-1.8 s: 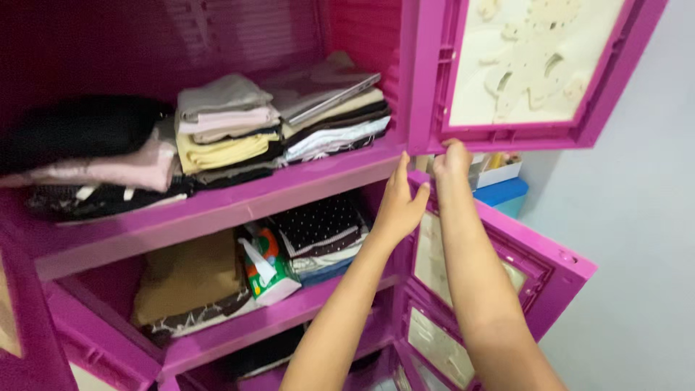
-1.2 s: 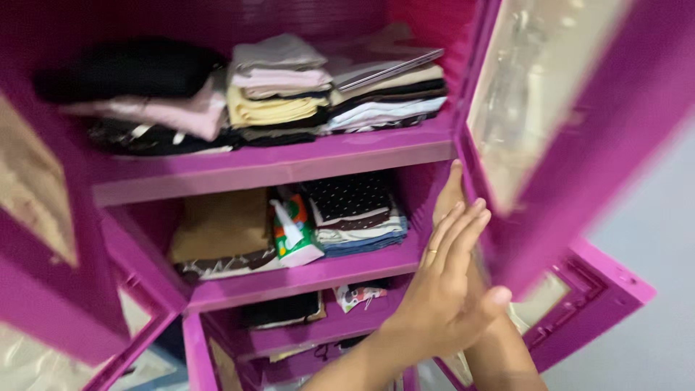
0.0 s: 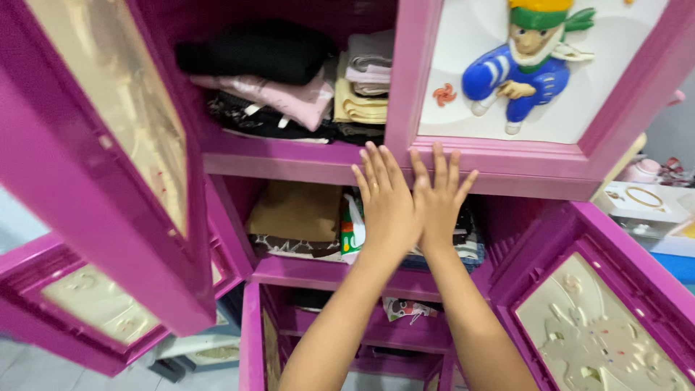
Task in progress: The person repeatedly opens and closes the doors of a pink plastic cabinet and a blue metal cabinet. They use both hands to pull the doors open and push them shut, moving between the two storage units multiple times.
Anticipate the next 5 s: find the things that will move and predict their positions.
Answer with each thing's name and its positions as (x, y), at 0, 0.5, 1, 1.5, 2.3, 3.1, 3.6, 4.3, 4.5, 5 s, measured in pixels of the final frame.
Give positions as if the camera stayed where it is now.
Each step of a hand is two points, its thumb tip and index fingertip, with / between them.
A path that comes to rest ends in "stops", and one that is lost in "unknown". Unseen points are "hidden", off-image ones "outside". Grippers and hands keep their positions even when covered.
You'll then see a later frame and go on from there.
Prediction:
tall pink door with standing ninja in orange boots: (109, 114) (109, 121) (255, 54) (263, 25) (281, 95) stops
pink door with red-haired figure in blue headband: (597, 326) (597, 326) (597, 326) (597, 326) (597, 326) (603, 329) (481, 233) (469, 226) (464, 226) (373, 242)
left hand: (422, 182)/(379, 146) (173, 338)/(139, 289) (344, 228)/(330, 192) (381, 190)/(366, 150) (498, 279)/(489, 227) outside/(662, 363) (405, 252)/(401, 223) (397, 233)/(387, 200) (396, 234)/(386, 200) (166, 265)/(98, 252)
right hand: (410, 184)/(416, 148) (222, 317)/(187, 303) (337, 221)/(330, 195) (369, 189)/(380, 151) (506, 276)/(539, 251) outside (397, 255)/(406, 227) (389, 224)/(394, 196) (391, 220)/(397, 193) (192, 271)/(186, 233)

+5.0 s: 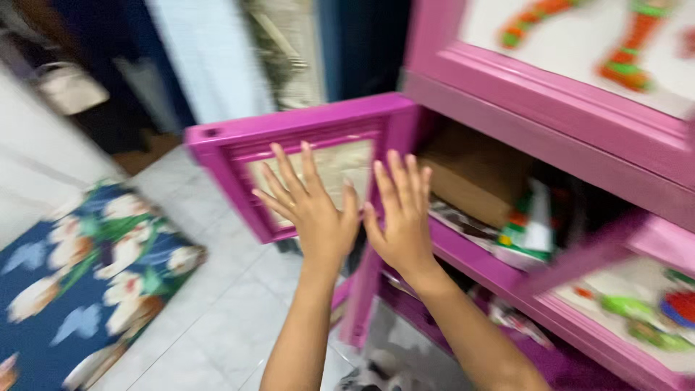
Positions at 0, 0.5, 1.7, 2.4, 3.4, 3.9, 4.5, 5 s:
pink door with red-haired figure in blue headband: (635, 304) (635, 304) (635, 304) outside (694, 345) stops
pink door with red-haired figure in yellow boots: (309, 174) (318, 176) (465, 198) (467, 201) (473, 207) stops
small pink door with cartoon panel: outside outside outside outside outside outside (589, 369) (571, 365)
left hand: (352, 186)/(306, 147) (202, 151)/(187, 133) (574, 289)/(581, 241) (578, 280)/(594, 232) outside outside (474, 356)/(497, 333) (474, 351)/(495, 328)
right hand: (370, 203)/(384, 164) (244, 152)/(248, 120) (599, 254)/(645, 237) (611, 239)/(692, 239) outside outside (515, 348)/(518, 347) (507, 350)/(510, 343)

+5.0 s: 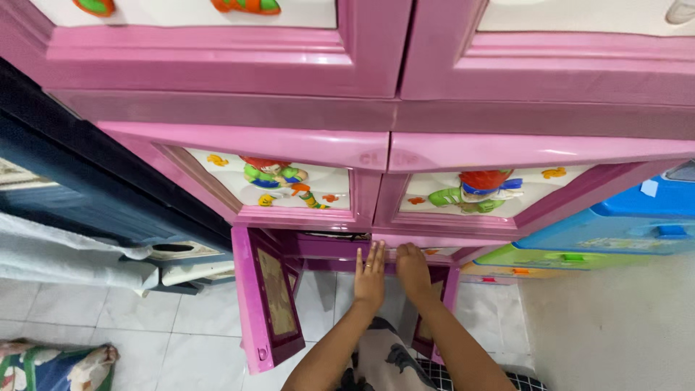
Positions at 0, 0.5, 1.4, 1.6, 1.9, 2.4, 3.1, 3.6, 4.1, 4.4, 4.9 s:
small pink door with cartoon panel: (429, 250) (397, 254) (397, 254) (397, 254) (397, 254) (419, 251) (449, 237) stops
small pink door with orange cartoon panel: (269, 295) (249, 289) (307, 255) (307, 250) (300, 247) (299, 243) (316, 225) stops
small pink door with cream panel: (434, 310) (434, 310) (434, 310) (434, 310) (434, 310) (434, 310) (434, 310) (437, 313) (436, 301) (409, 267) (396, 265)
left hand: (378, 277)/(382, 247) (270, 314)/(235, 300) (332, 259)/(339, 264) (333, 254)/(341, 262) (339, 261)/(329, 252) (350, 263)/(345, 231) (369, 269)/(359, 242) (410, 351)/(405, 331) (422, 366)/(417, 354) (376, 292)/(372, 290) (371, 266)/(372, 265)
right hand: (400, 257)/(400, 250) (326, 307)/(321, 297) (364, 284)/(367, 274) (359, 283)/(368, 264) (357, 270)/(381, 246) (361, 265)/(397, 235) (391, 274)/(406, 245) (428, 339)/(454, 330) (429, 340)/(434, 331) (385, 289)/(392, 276) (381, 271)/(390, 261)

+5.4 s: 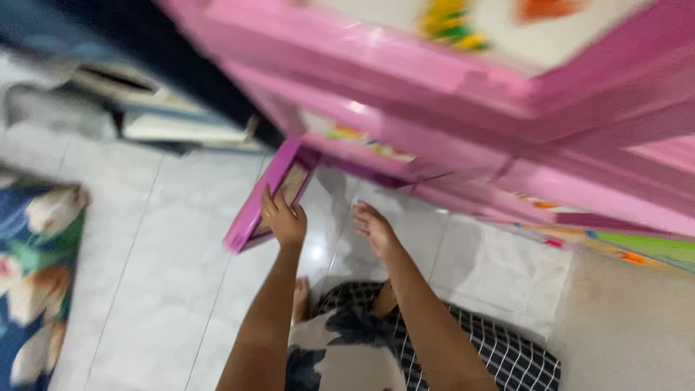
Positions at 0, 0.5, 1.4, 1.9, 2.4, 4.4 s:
small pink door with cream panel: (274, 195) (286, 173) (367, 147) (383, 153) (414, 296) (414, 296)
left hand: (293, 208)/(283, 191) (273, 221)/(262, 218) (392, 177)/(383, 169) (400, 182)/(389, 168) (434, 232)/(433, 216) unknown
right hand: (361, 212)/(360, 203) (293, 237)/(292, 235) (406, 191)/(417, 187) (412, 187)/(423, 180) (442, 227)/(436, 216) unknown

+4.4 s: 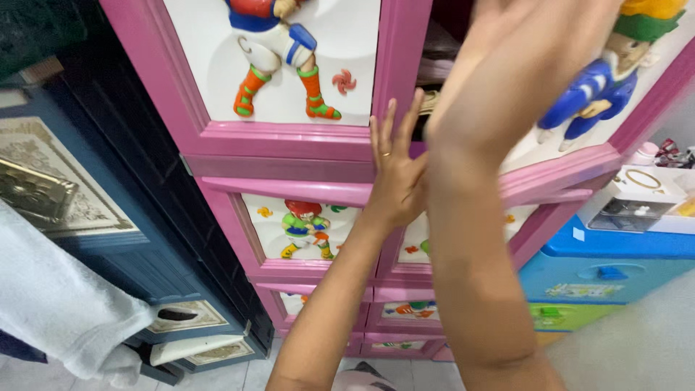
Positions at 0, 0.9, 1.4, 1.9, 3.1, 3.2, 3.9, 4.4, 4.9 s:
tall pink door with crouching blue ninja: (592, 92) (585, 232) (585, 232) (585, 232) (585, 232) (585, 232) hidden hidden hidden
tall pink door with standing ninja in orange boots: (277, 54) (291, 87) (107, 171) stops
pink door with red-haired figure in blue headband: (478, 234) (478, 234) (478, 234) (472, 227) (584, 310) (599, 317) (560, 313) stops
pink door with red-haired figure in yellow boots: (299, 228) (299, 228) (299, 228) (299, 228) (299, 228) (299, 228) (315, 212) (307, 220) (284, 242)
left hand: (435, 168)/(433, 140) (374, 198)/(316, 183) (281, 259)/(254, 232) (387, 211)/(386, 184) outside/(632, 389) outside/(625, 356) (392, 211)/(390, 174) (392, 219)/(386, 184) (434, 295)/(418, 252)
right hand: (475, 14)/outside (361, 191)/(397, 173) (361, 217)/(370, 202) (404, 199)/(398, 180) (635, 349)/outside (609, 338)/(685, 323) (386, 204)/(399, 181) (380, 204)/(389, 191) (329, 315)/(350, 262)

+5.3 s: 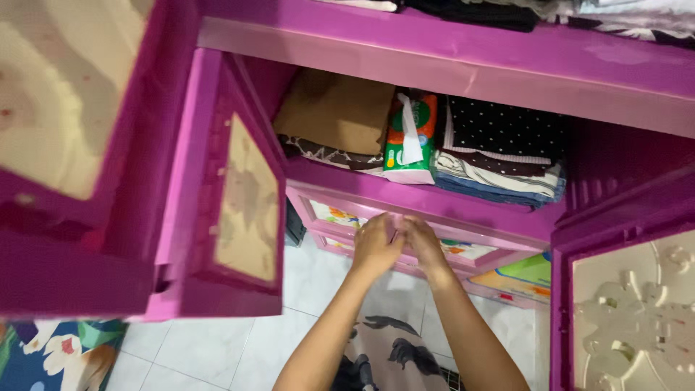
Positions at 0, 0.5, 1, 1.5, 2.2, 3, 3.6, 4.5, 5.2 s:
small pink door with cartoon panel: (462, 248) (459, 247) (475, 272) (514, 308) stops
small pink door with orange cartoon panel: (339, 215) (339, 215) (339, 215) (344, 213) (341, 213) (297, 258) stops
small pink door with cream panel: (433, 272) (433, 272) (433, 272) (433, 272) (433, 272) (433, 272) (433, 272) (436, 275) (472, 318)
small pink door with cream panel: (335, 244) (335, 244) (335, 244) (335, 244) (335, 244) (335, 244) (335, 244) (334, 274) (320, 263)
left hand: (401, 238)/(389, 215) (394, 240)/(393, 232) (411, 267)/(406, 263) (392, 249)/(396, 245) (383, 241)/(387, 233) (375, 286)/(363, 283) (381, 254)/(369, 251) (360, 289)/(351, 294) (434, 279)/(442, 271)
right hand: (409, 218)/(400, 218) (426, 223)/(422, 229) (431, 267)/(457, 282) (399, 228)/(404, 222) (393, 214)/(399, 209) (394, 280)/(397, 278) (405, 253)/(406, 256) (412, 307)/(423, 318) (443, 271)/(450, 261)

